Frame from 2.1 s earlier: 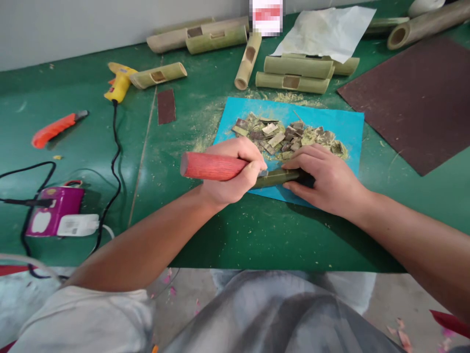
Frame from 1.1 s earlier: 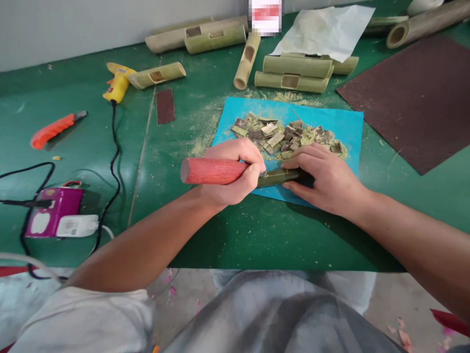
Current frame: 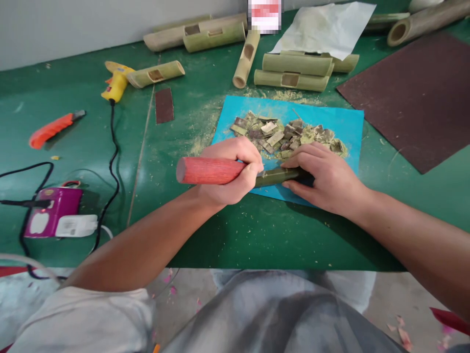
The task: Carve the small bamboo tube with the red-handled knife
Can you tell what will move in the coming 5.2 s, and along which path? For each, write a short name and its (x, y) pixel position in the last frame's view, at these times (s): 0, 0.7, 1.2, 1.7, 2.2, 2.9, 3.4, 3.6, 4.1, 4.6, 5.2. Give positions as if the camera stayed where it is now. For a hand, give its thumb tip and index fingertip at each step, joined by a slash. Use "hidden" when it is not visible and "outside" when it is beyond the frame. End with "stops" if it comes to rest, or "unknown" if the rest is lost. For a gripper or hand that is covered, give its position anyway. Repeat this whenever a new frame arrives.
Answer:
red-handled carving knife: (217, 172) (217, 171) (217, 168) (216, 164) (230, 157) (244, 175) (248, 173) (257, 163) (257, 142) (264, 152) (244, 118)
small dark green bamboo tube: (272, 176) (271, 176) (271, 177) (271, 179) (271, 177) (284, 182) (284, 182) (287, 181) (276, 176) (280, 175) (267, 171)
left hand: (258, 162)/(257, 175) (259, 163)/(258, 176) (261, 164)/(257, 177) (268, 149)/(268, 155) (280, 150)/(264, 166) (295, 166)/(281, 175) (295, 161)/(280, 174) (305, 160)/(283, 166) (301, 137)/(278, 159) (301, 145)/(279, 163) (299, 118)/(268, 147)
right hand: (286, 179)/(284, 175) (286, 180)/(284, 175) (286, 181)/(285, 175) (288, 180)/(289, 177) (284, 182)/(286, 178) (283, 184)/(290, 186) (283, 183)/(290, 186) (282, 182)/(287, 184) (278, 184)/(287, 184) (277, 181)/(280, 180) (280, 183)/(286, 182)

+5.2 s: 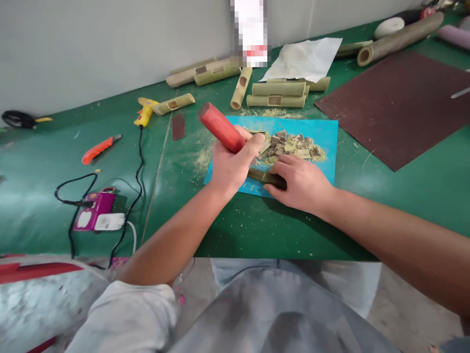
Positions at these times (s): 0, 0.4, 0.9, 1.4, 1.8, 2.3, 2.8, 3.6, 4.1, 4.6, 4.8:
red-handled carving knife: (227, 133) (228, 160) (217, 172) (232, 189) (237, 198) (239, 190) (238, 158) (260, 130) (260, 132) (271, 139) (275, 146)
small dark green bamboo tube: (257, 175) (261, 176) (259, 176) (263, 178) (261, 176) (264, 178) (265, 178) (260, 178) (261, 179) (266, 183) (266, 185)
left hand: (263, 131)/(250, 154) (256, 162)/(253, 160) (254, 165)/(236, 164) (254, 182)/(255, 180) (256, 189)/(259, 185) (260, 183)/(263, 182) (261, 163)/(259, 173) (277, 137)/(266, 159) (273, 145)/(263, 160) (281, 154)/(270, 162) (287, 161)/(268, 165)
right hand: (268, 184)/(274, 184) (272, 185)/(279, 185) (271, 187)/(279, 186) (269, 186)/(277, 185) (271, 187)/(277, 184) (272, 185)/(275, 185) (270, 185)/(275, 185) (270, 187)/(274, 184) (270, 189)/(274, 187) (270, 188)/(270, 182) (270, 189)/(266, 177)

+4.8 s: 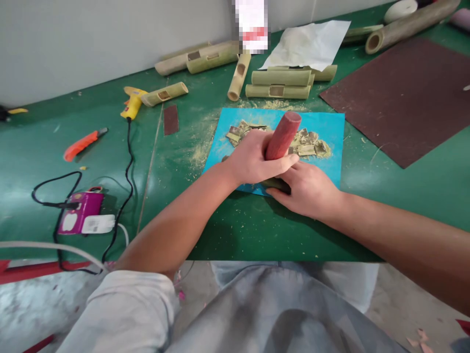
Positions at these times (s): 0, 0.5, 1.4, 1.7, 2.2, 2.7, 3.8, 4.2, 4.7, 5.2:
red-handled carving knife: (280, 141) (258, 121) (240, 127) (251, 140) (263, 144) (239, 131) (254, 145) (244, 135) (251, 141) (239, 138)
left hand: (292, 158)/(271, 163) (289, 125)/(266, 148) (273, 134)/(258, 150) (286, 146)/(269, 157) (289, 147)/(268, 164) (275, 135)/(259, 158) (278, 143)/(262, 162) (273, 134)/(264, 159) (278, 143)/(263, 164) (272, 142)/(259, 164)
right hand: (272, 187)/(267, 174) (272, 187)/(277, 186) (275, 186)/(277, 181) (275, 185)/(276, 182) (273, 184)/(272, 179) (271, 184)/(278, 184) (269, 185)/(276, 186) (270, 183)/(281, 185) (269, 184)/(275, 184) (269, 185)/(278, 187)

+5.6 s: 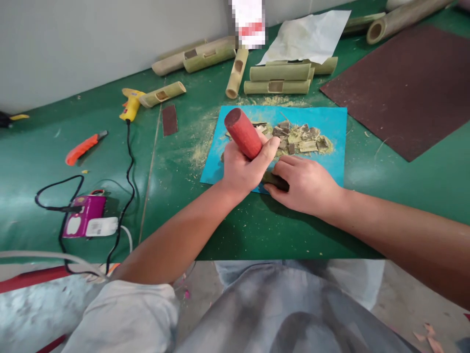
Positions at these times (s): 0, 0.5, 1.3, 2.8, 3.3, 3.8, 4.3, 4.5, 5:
red-handled carving knife: (246, 137) (247, 140) (251, 141) (243, 135) (252, 144) (236, 130) (248, 135) (250, 137) (236, 136)
left hand: (276, 140)/(267, 160) (278, 142)/(269, 159) (274, 138)/(258, 162) (275, 129)/(267, 153) (281, 140)/(268, 158) (271, 128)/(261, 157) (280, 134)/(267, 155) (280, 136)/(268, 155) (270, 131)/(263, 154)

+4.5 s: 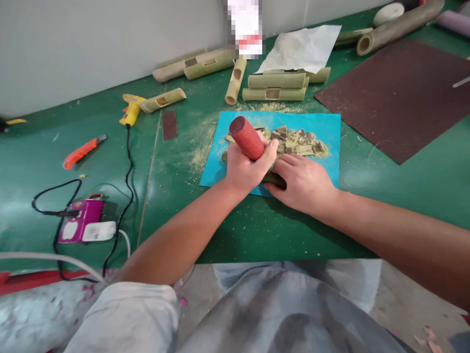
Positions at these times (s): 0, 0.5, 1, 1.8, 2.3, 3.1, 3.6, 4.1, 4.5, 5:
red-handled carving knife: (249, 141) (236, 140) (248, 152) (245, 140) (245, 144) (238, 140) (250, 145) (229, 135) (241, 140) (250, 142)
left hand: (278, 140)/(267, 159) (268, 136)/(261, 158) (277, 146)/(268, 161) (275, 140)/(266, 158) (275, 142)/(267, 159) (271, 137)/(263, 156) (279, 144)/(267, 159) (269, 132)/(261, 155) (273, 137)/(263, 157) (279, 139)/(263, 159)

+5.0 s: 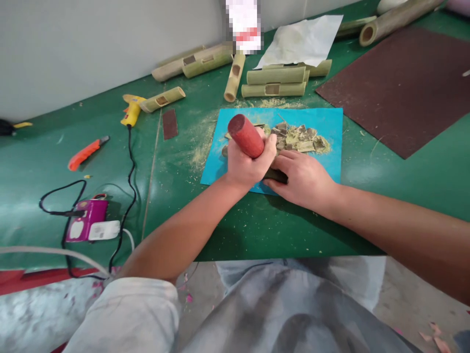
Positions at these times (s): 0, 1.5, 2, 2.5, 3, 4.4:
red-handled carving knife: (248, 139) (244, 125) (246, 138) (252, 141) (242, 130) (253, 139)
left hand: (278, 135)/(262, 156) (277, 125)/(263, 154) (278, 137)/(266, 155) (280, 139)/(259, 159) (278, 125)/(263, 152) (284, 139)/(258, 157)

